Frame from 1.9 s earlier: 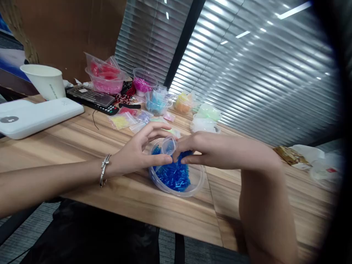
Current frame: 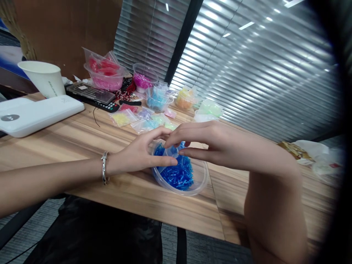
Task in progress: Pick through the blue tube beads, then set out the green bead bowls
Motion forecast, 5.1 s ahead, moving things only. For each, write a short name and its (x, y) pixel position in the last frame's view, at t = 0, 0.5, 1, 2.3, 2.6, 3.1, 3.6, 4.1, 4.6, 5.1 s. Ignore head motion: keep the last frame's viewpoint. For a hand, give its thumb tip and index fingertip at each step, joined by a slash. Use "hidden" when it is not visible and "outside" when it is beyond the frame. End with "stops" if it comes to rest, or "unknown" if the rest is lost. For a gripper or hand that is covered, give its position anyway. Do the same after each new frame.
small clear zip bag for blue beads: (171, 155) (169, 153) (165, 147) (173, 158) (172, 157) (171, 157) (172, 158) (166, 152) (166, 151) (166, 156)
left hand: (175, 163)/(179, 139) (175, 158)/(176, 136) (173, 152)/(172, 132) (178, 168)/(181, 137) (177, 166)/(178, 136) (176, 165)/(179, 139) (176, 165)/(180, 141) (175, 157)/(178, 137) (175, 156)/(177, 137) (175, 163)/(177, 136)
right hand: (181, 155)/(164, 153) (192, 149)/(176, 150) (184, 186)/(167, 179) (184, 156)/(174, 156) (182, 156)/(170, 155) (187, 157)/(166, 150) (188, 157)/(162, 156) (181, 201)/(162, 192) (171, 197)/(168, 206) (186, 179)/(182, 190)

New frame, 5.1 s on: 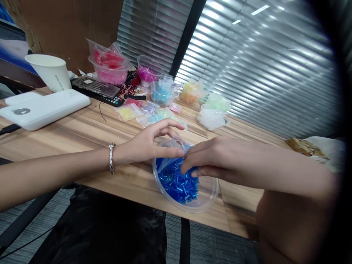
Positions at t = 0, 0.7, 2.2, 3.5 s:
small clear zip bag for blue beads: (172, 150) (176, 156) stops
left hand: (182, 156)/(184, 129) (182, 167)/(188, 134) (183, 165)/(190, 138) (181, 168)/(189, 136)
right hand: (193, 173)/(190, 183) (190, 152)/(174, 150) (208, 173)/(189, 176) (204, 169)/(186, 168)

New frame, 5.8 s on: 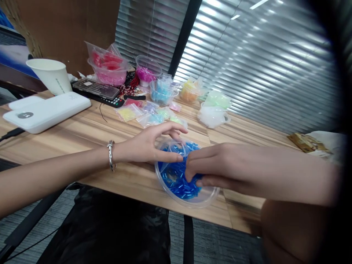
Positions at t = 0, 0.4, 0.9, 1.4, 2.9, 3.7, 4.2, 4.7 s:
left hand: (180, 162)/(189, 134) (181, 165)/(190, 136) (181, 165)/(192, 136) (180, 164)/(190, 135) (179, 171)/(192, 137) (181, 167)/(192, 137) (179, 165)/(190, 135) (181, 168)/(190, 136)
right hand: (203, 183)/(194, 187) (190, 151)/(176, 151) (197, 154)/(175, 155) (201, 191)/(183, 189) (190, 154)/(175, 155) (210, 164)/(197, 176) (186, 191)/(179, 198) unknown

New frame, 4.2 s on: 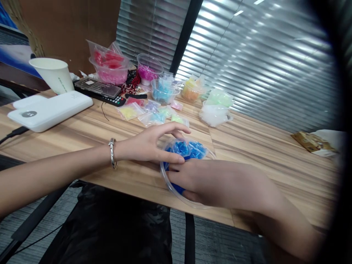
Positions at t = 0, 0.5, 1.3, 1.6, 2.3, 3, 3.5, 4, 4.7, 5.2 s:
small clear zip bag for blue beads: (180, 153) (178, 155) (180, 156) (180, 156) (181, 153) (178, 150) (181, 155) (182, 156) (184, 159) (184, 159)
left hand: (181, 163)/(192, 134) (183, 166)/(193, 134) (185, 169)/(194, 136) (184, 169)/(193, 136) (183, 167)/(192, 134) (181, 159)/(190, 129) (182, 166)/(194, 131) (181, 171)/(196, 137) (181, 171)/(197, 141) (182, 171)/(195, 148)

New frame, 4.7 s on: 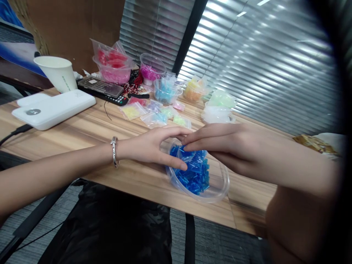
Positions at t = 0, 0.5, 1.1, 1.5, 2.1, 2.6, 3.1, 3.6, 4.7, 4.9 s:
clear bowl of blue tube beads: (197, 173) (197, 173) (197, 173) (197, 173) (197, 173) (197, 173) (197, 173) (197, 173) (198, 161) (177, 113)
small clear zip bag for blue beads: (186, 160) (187, 160) (188, 160) (188, 159) (189, 161) (190, 160) (194, 165) (203, 176) (197, 158) (177, 107)
left hand: (184, 172)/(200, 142) (185, 172)/(197, 149) (185, 169)/(196, 149) (188, 169)/(193, 153) (186, 170)/(194, 150) (184, 169)/(198, 145) (184, 169)/(203, 141) (181, 174)/(202, 143) (170, 159)/(177, 165) (156, 115)/(159, 112)
right hand: (201, 152)/(183, 159) (207, 155)/(184, 158) (200, 157)/(179, 156) (204, 149)/(185, 148) (204, 152)/(187, 153) (208, 149)/(190, 150) (211, 155)/(203, 157) (214, 165)/(214, 169) (239, 115)/(234, 108) (254, 143)/(261, 131)

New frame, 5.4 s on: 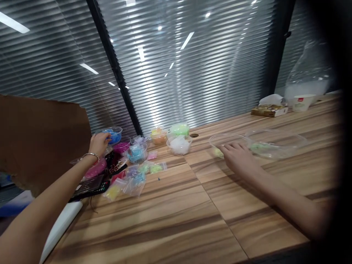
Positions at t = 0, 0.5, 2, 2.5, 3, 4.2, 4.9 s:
clear bowl of blue tube beads: (112, 136) (123, 142) stops
small clear zip bag for blue beads: (113, 134) (123, 140) stops
clear bowl of yellow-green beads: (228, 146) (198, 153) (145, 224) (151, 228) (156, 232) (169, 192) (178, 186)
clear bowl with a few pale green beads: (275, 144) (275, 144) (176, 177) (170, 178) (170, 178) (201, 167) (197, 166)
left hand: (112, 139)/(112, 137) (122, 142)/(121, 138) (112, 243)/(131, 234) unknown
right hand: (229, 153)/(218, 147) (210, 164)/(198, 160) (214, 181)/(196, 166) (221, 196)/(218, 202) (183, 204)/(177, 208) (218, 168)/(207, 166) (212, 169)/(203, 168)

